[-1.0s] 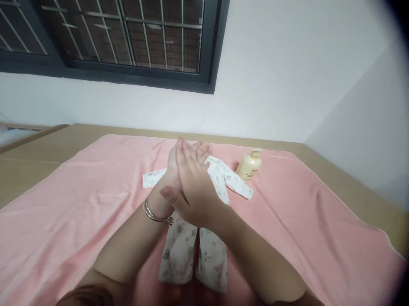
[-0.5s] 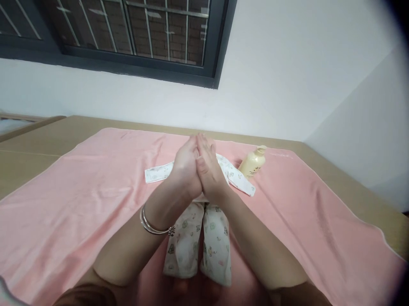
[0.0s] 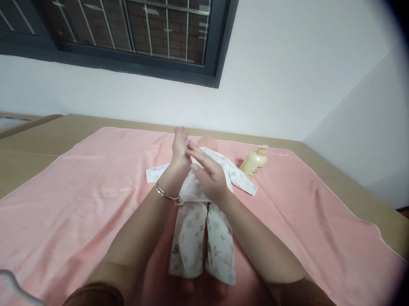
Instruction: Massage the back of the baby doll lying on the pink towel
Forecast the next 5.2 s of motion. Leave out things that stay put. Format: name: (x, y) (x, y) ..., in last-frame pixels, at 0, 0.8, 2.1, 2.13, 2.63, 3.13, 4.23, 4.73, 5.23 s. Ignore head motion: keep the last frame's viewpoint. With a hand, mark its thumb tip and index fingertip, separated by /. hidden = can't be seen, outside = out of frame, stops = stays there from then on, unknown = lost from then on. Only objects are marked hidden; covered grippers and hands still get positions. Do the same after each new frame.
left hand: (174, 128)/(185, 128) (196, 143)/(204, 149) (197, 155)/(202, 151) (196, 155)/(203, 151) (206, 159)/(204, 152) (207, 164)/(206, 165) unknown
right hand: (189, 165)/(185, 146) (199, 164)/(196, 155) (208, 158)/(212, 153) (209, 158)/(215, 154) (212, 157)/(212, 152) (213, 164)/(210, 166) (211, 156)/(213, 153) (211, 163)/(209, 164) (213, 157)/(214, 156)

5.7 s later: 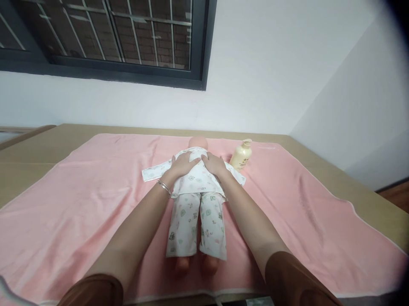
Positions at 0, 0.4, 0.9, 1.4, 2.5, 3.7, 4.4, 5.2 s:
left hand: (200, 157)/(194, 152) (199, 157)/(192, 151) (194, 167)/(197, 160) (197, 157)/(193, 151) (195, 156)/(197, 152) (198, 161)/(198, 154) (197, 157)/(195, 152) (194, 162)/(199, 157)
right hand: (202, 154)/(205, 155) (203, 154)/(205, 155) (203, 164)/(200, 166) (203, 157)/(204, 155) (200, 156)/(199, 153) (201, 159)/(202, 157) (201, 156)/(203, 155) (199, 161)/(199, 161)

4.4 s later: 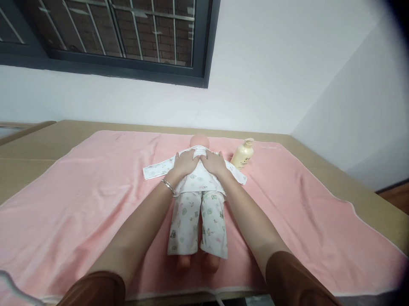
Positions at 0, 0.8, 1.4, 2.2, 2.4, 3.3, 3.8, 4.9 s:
left hand: (198, 155)/(196, 150) (196, 160)/(200, 156) (198, 161)/(202, 160) (196, 160)/(199, 158) (196, 153)/(193, 148) (197, 153)/(194, 151) (197, 155)/(194, 156) (197, 158)/(198, 156)
right hand: (202, 155)/(204, 154) (200, 160)/(200, 159) (201, 166)/(199, 161) (200, 160)/(200, 158) (200, 154)/(204, 149) (200, 155)/(203, 151) (200, 155)/(203, 153) (202, 157)/(199, 155)

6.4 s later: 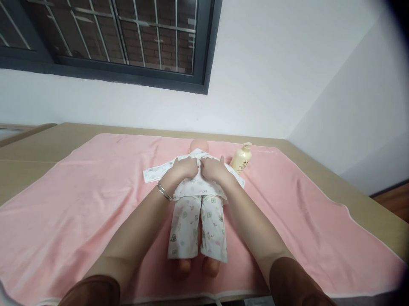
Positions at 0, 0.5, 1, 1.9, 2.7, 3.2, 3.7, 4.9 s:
left hand: (197, 167)/(197, 166) (198, 160)/(194, 155) (197, 155)/(197, 156) (197, 156)/(195, 152) (197, 157)/(194, 153) (195, 150)/(198, 148) (190, 148)/(193, 152) (221, 134)/(231, 138)
right hand: (203, 165)/(200, 165) (203, 157)/(204, 160) (205, 158)/(204, 161) (202, 157)/(204, 157) (202, 159)/(204, 155) (202, 154)/(202, 143) (196, 158)/(197, 151) (250, 146)/(244, 136)

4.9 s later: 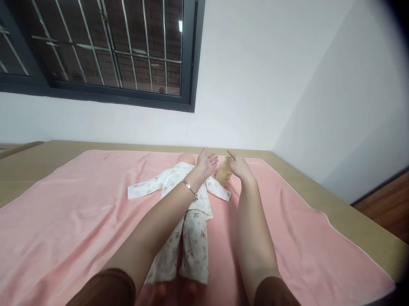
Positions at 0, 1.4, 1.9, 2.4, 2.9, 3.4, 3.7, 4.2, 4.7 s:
left hand: (205, 150)/(216, 153) (166, 149)/(187, 145) (173, 153)/(180, 141) (177, 159)/(187, 148) (135, 139)/(161, 135) (171, 160)/(179, 162) (167, 161)/(177, 162) (165, 161)/(177, 164) (174, 165)/(180, 170)
right hand: (232, 161)/(227, 151) (160, 179)/(163, 157) (165, 161)/(163, 139) (159, 173)/(161, 145) (147, 183)/(150, 176) (177, 176)/(175, 173) (181, 178)/(189, 170) (184, 176)/(191, 171) (188, 173)/(194, 174)

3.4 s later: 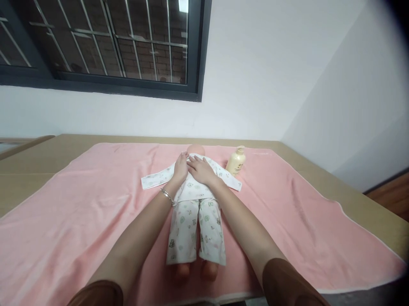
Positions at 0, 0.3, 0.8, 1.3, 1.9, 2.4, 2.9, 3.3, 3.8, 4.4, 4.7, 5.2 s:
left hand: (181, 150)/(189, 152) (178, 151)/(186, 152) (175, 152)/(186, 154) (184, 155)/(190, 160) (189, 164)/(189, 157) (192, 162)/(190, 158) (193, 164)/(193, 164) (194, 162)/(191, 159) (194, 162)/(193, 163) (195, 165)/(194, 168) (196, 162)/(192, 161) (196, 163)/(194, 163)
right hand: (188, 166)/(185, 163) (192, 168)/(199, 160) (194, 166)/(200, 161) (198, 163)/(204, 164) (202, 165)/(202, 168) (200, 162)/(201, 163) (200, 165)/(200, 169) (200, 161)/(202, 160) (199, 162)/(201, 167) (200, 166)/(200, 169) (199, 162)/(201, 163) (198, 162)/(202, 163)

